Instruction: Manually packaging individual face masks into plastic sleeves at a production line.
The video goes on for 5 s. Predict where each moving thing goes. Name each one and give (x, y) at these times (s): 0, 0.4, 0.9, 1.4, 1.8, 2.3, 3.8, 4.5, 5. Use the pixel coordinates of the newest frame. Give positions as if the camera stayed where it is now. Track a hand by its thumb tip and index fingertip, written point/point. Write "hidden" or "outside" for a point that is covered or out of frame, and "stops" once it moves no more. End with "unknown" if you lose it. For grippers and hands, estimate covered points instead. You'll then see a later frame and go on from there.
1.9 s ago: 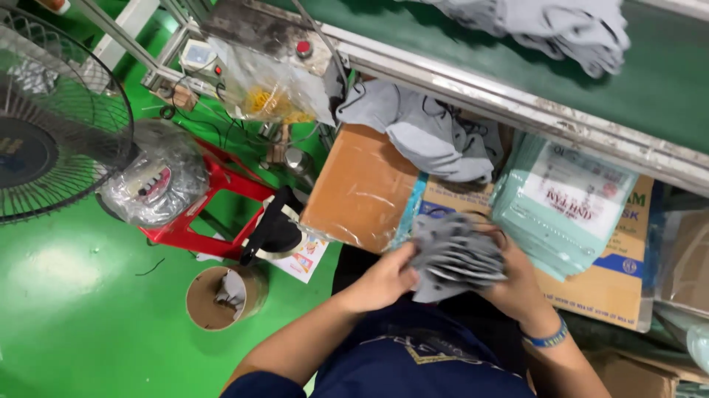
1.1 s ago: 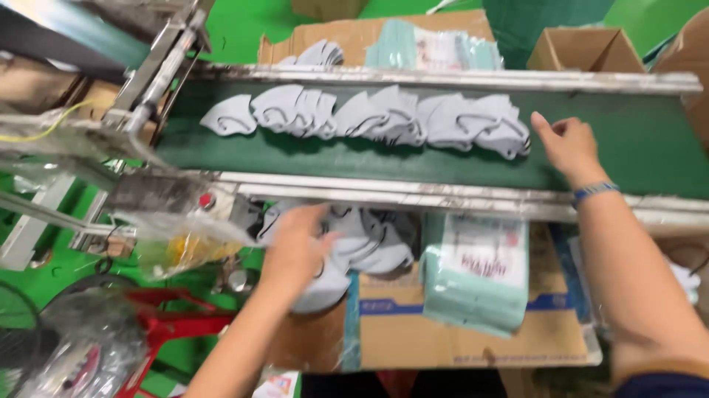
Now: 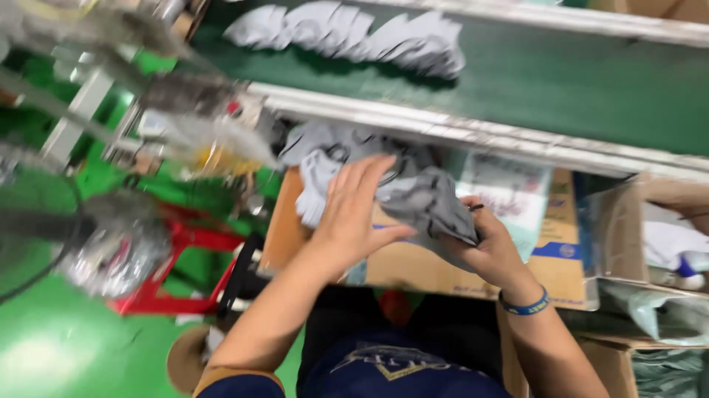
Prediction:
stack of grey face masks: (430, 210) (381, 274) (392, 271) (412, 284) (421, 322) (406, 325) (338, 208) (345, 171) (336, 171)
left hand: (415, 234)/(402, 180) (391, 287)/(389, 238) (390, 272)/(394, 240) (397, 272)/(398, 266) (400, 285)/(402, 268) (373, 256)/(383, 260) (328, 223)/(323, 203) (342, 169)/(339, 149) (435, 65)/(439, 48)
right hand: (444, 236)/(444, 223) (404, 286)/(414, 259) (411, 282)/(440, 224) (428, 299)/(425, 279) (445, 324)/(436, 292) (455, 363)/(435, 338) (377, 240)/(380, 212) (347, 188)/(353, 162) (453, 167)/(453, 156)

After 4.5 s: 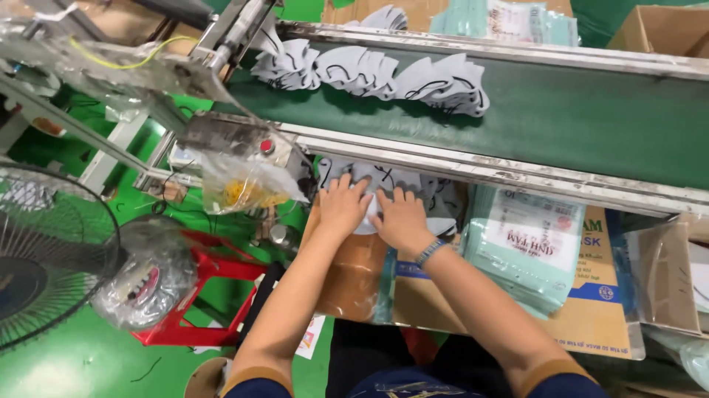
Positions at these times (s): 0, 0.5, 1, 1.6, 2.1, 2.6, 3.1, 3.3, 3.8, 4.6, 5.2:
stack of grey face masks: (443, 84) (450, 85) (449, 222) (411, 301) (439, 320) (465, 351) (428, 354) (427, 357) (431, 362) (427, 322) (381, 296)
left hand: (369, 199)/(367, 179) (460, 98)/(463, 82) (435, 255)/(420, 179) (387, 318)/(399, 275) (422, 322)/(421, 319) (399, 313)/(397, 302) (368, 281)/(375, 287) (365, 280)/(377, 289) (367, 291)/(379, 294) (397, 353)/(404, 288) (368, 300)/(367, 275)
right hand: (374, 217)/(380, 192) (484, 200)/(483, 189) (457, 259)/(459, 236) (416, 327)/(413, 295) (443, 341)/(439, 318) (473, 367)/(455, 319) (459, 395)/(445, 368) (458, 397)/(445, 370) outside/(452, 375) (433, 334)/(438, 298) (395, 306)/(388, 269)

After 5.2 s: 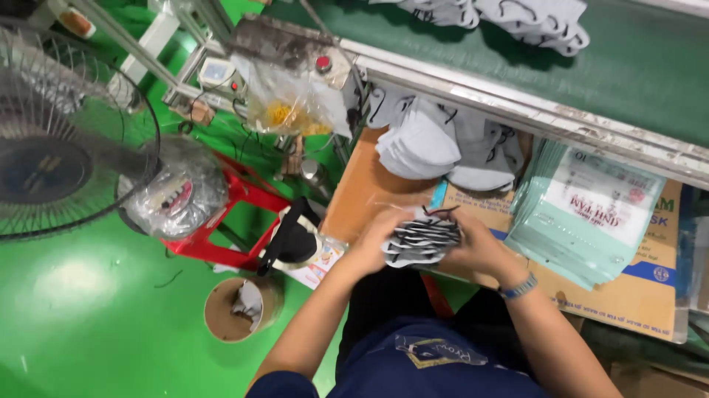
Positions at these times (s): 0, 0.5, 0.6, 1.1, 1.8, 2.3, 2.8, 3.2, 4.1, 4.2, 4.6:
stack of grey face masks: (421, 238) (426, 220) (426, 218) (386, 191) (383, 197) stops
stack of grey face masks: (534, 22) (534, 22) (534, 22) (534, 22) (534, 22) (581, 19) (524, 250) (492, 257) (484, 254) (486, 255) (478, 263)
left hand: (410, 239)/(414, 213) (414, 238)/(415, 193) (412, 237)/(412, 201) (385, 192)/(370, 174) (529, 84)/(562, 7) (584, 20)/(575, 19) (515, 281)/(526, 209) (476, 260)/(487, 211) (472, 251)/(479, 235) (479, 255)/(485, 238) (471, 263)/(479, 226)
right hand: (436, 249)/(435, 212) (429, 240)/(442, 197) (432, 243)/(445, 196) (456, 210)/(464, 186) (581, 193)/(592, 164) (600, 130)/(662, 76) (528, 276)/(542, 267) (499, 283)/(505, 244) (556, 245)/(556, 245) (590, 244)/(594, 232) (483, 270)/(489, 231)

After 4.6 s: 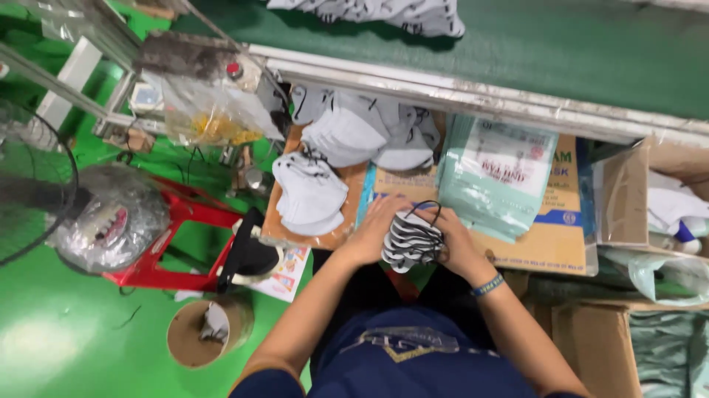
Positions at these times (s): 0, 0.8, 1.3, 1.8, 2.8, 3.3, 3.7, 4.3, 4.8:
stack of grey face masks: (413, 238) (467, 245) (449, 288) (455, 295) (417, 232) (451, 222) (400, 230) (476, 250) (470, 193)
mint green printed plastic sleeve: (498, 175) (498, 175) (498, 175) (498, 175) (498, 175) (498, 175) (502, 178) (510, 183) (521, 191)
left hand: (408, 240)/(408, 203) (411, 232)/(409, 234) (392, 214)/(399, 227) (386, 217)/(389, 241) (410, 238)/(415, 201) (424, 254)/(423, 199) (393, 237)/(393, 225) (473, 254)/(479, 237) (456, 199)/(463, 183)
right hand: (420, 244)/(418, 206) (468, 270)/(472, 238) (483, 318)/(471, 297) (488, 336)/(471, 306) (425, 249)/(423, 210) (428, 257)/(434, 229) (500, 212)/(503, 200) (499, 186)/(494, 177) (479, 204)/(483, 178)

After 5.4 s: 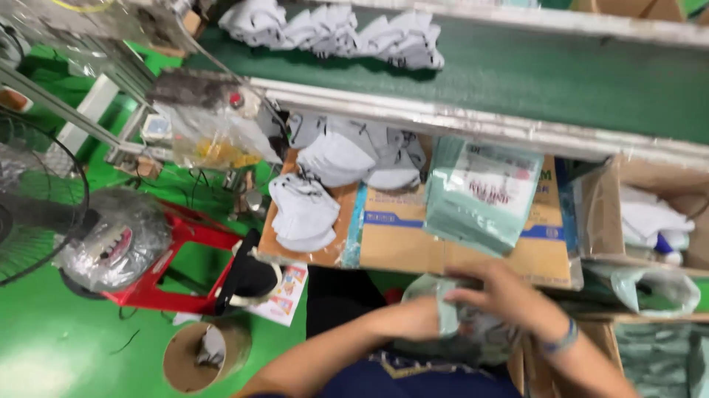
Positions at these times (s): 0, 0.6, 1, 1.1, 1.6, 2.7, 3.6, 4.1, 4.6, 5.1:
stack of grey face masks: (471, 329) (463, 308) (615, 190) (675, 100) stops
stack of grey face masks: (401, 40) (401, 40) (401, 40) (401, 40) (503, 56) (407, 256) (447, 310) (439, 326) (430, 322) (427, 320)
mint green printed plastic sleeve: (460, 321) (463, 300) (623, 162) (682, 96) stops
left hand: (460, 322)/(471, 310) (432, 286)/(433, 280) (465, 159)/(464, 121) (467, 118)/(465, 82) (495, 76)/(494, 63) (401, 261)/(402, 225) (400, 273)/(401, 269) (403, 272)/(412, 268) (387, 260)/(394, 252) (368, 244)/(379, 254)
right hand: (451, 292)/(451, 262) (479, 288)/(470, 279) (611, 185)/(615, 181) (644, 168)/(655, 160) (553, 164)/(574, 139) (417, 278)/(423, 237) (465, 299)/(445, 275) (459, 319)/(443, 301) (449, 326)/(441, 309) (450, 354)/(441, 329)

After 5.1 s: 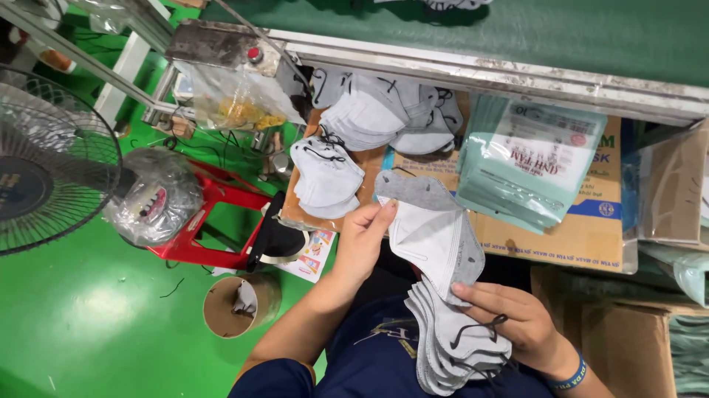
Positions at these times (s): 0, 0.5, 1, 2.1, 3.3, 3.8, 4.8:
stack of grey face masks: (449, 293) (458, 296) (458, 253) (403, 158) stops
stack of grey face masks: (456, 3) (456, 3) (456, 3) outside (466, 237) (501, 238) (480, 299)
left hand: (390, 207)/(402, 218) (380, 194)/(393, 206) (441, 272)/(439, 250) (452, 15)/outside (461, 239)/(469, 199) (471, 231)/(479, 215) (414, 214)/(414, 235)
right hand: (472, 326)/(464, 301) (487, 331)/(478, 309) (461, 270)/(463, 241) (458, 177)/(459, 157) (475, 243)/(479, 214) (492, 262)/(495, 242) (525, 322)/(504, 308)

